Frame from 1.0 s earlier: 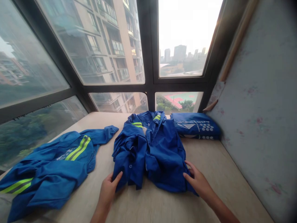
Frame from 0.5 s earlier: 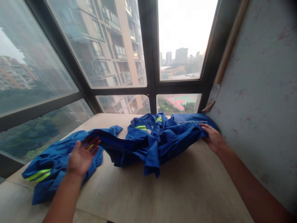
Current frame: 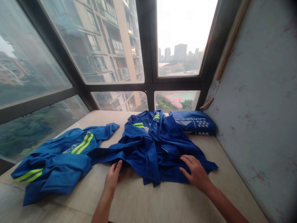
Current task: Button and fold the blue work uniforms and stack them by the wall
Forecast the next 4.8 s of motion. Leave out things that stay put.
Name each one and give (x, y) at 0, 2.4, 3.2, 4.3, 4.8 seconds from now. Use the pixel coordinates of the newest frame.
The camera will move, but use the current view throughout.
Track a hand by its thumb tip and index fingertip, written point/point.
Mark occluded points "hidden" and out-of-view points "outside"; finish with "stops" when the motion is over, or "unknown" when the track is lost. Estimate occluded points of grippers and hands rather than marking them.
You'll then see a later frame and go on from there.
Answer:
blue work jacket with yellow reflective stripes: (152, 149) (151, 158) (155, 156) (157, 159) (157, 159)
left hand: (123, 162)/(122, 162) (97, 178)/(93, 171) (136, 191)/(134, 195) (161, 185)/(162, 175) (165, 194)/(165, 181)
right hand: (183, 166)/(181, 157) (170, 181)/(166, 179) (173, 176)/(168, 173) (177, 189)/(179, 190) (184, 188)/(183, 184)

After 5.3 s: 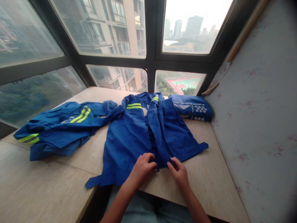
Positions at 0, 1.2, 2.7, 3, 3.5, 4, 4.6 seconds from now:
left hand: (155, 169)/(156, 168) (156, 162)/(157, 162) stops
right hand: (168, 163)/(168, 161) (161, 160)/(159, 160) (159, 165)/(155, 165) (158, 167)/(155, 167) (160, 163)/(158, 165) (161, 161)/(159, 165) (163, 162)/(160, 163)

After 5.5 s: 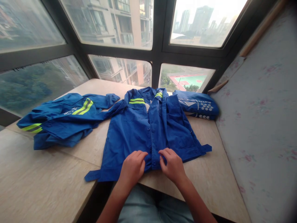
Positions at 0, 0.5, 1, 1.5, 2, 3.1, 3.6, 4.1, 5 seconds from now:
left hand: (143, 160)/(149, 158) (149, 149)/(150, 149) (146, 142)/(147, 144) (149, 145)/(149, 143) (149, 145)/(151, 143) (150, 145)/(151, 144) (151, 145)/(154, 145) (151, 146)/(154, 146) (149, 145)/(152, 144)
right hand: (162, 157)/(158, 155) (156, 147)/(153, 142) (156, 149)/(153, 142) (157, 148)/(155, 142) (157, 150)/(153, 144) stops

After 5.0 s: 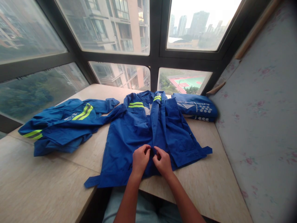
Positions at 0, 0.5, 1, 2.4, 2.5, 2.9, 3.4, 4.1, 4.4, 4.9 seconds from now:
left hand: (148, 149)/(151, 148) (151, 148)/(153, 148) (151, 146)/(152, 148) (150, 148)/(151, 147) (150, 148)/(150, 147) (150, 148)/(150, 147) (152, 149)/(152, 147) (146, 150)/(147, 150) (150, 145)/(150, 139) (149, 144)/(149, 140)
right hand: (156, 156)/(153, 147) (154, 155)/(153, 146) (156, 153)/(152, 147) (154, 148)/(153, 151) (154, 148)/(153, 151) (154, 147)/(154, 150) (154, 146)/(154, 149) (160, 143)/(159, 145) (153, 141)/(154, 142) (154, 140)/(156, 143)

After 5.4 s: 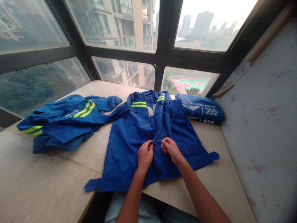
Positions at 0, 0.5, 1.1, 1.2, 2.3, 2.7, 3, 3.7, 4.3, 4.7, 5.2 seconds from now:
left hand: (152, 145)/(154, 141) (152, 146)/(153, 141) (150, 143)/(152, 141) (145, 141)/(147, 140) (147, 149)/(149, 147) (150, 141)/(150, 139) (150, 138)/(150, 139) (151, 135)/(151, 134) (153, 134)/(155, 134) (154, 136)/(155, 134) (155, 133)/(154, 134)
right hand: (161, 140)/(163, 143) (164, 135)/(164, 135) (163, 138)/(163, 137) (166, 137)/(166, 136) (170, 138)/(168, 130) (154, 145)/(154, 136) (158, 143)/(158, 139) (161, 136)/(162, 133) (158, 138)/(156, 133) (155, 139)/(154, 131) (157, 135)/(155, 133)

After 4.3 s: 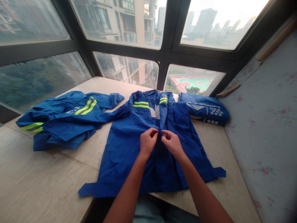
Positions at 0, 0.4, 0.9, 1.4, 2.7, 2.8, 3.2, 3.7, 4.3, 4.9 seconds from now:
blue work jacket with yellow reflective stripes: (158, 138) (157, 139) (157, 139) (157, 139) (155, 138) (155, 139) (156, 141) (153, 143) stops
left hand: (158, 133)/(159, 133) (158, 135)/(159, 134) (159, 133)/(158, 133) (160, 134)/(157, 133) (156, 133)/(154, 132) (156, 134)/(154, 133) (159, 140)/(158, 135) (152, 125)/(155, 125) (152, 125)/(151, 127) (153, 126)/(154, 125)
right hand: (162, 137)/(160, 132) (159, 139)/(158, 130) (162, 135)/(159, 132) (160, 131)/(159, 133) (160, 133)/(157, 134) (160, 133)/(157, 134) (159, 135)/(158, 137) (156, 126)/(155, 125) (158, 129)/(157, 129) (157, 125)/(153, 121)

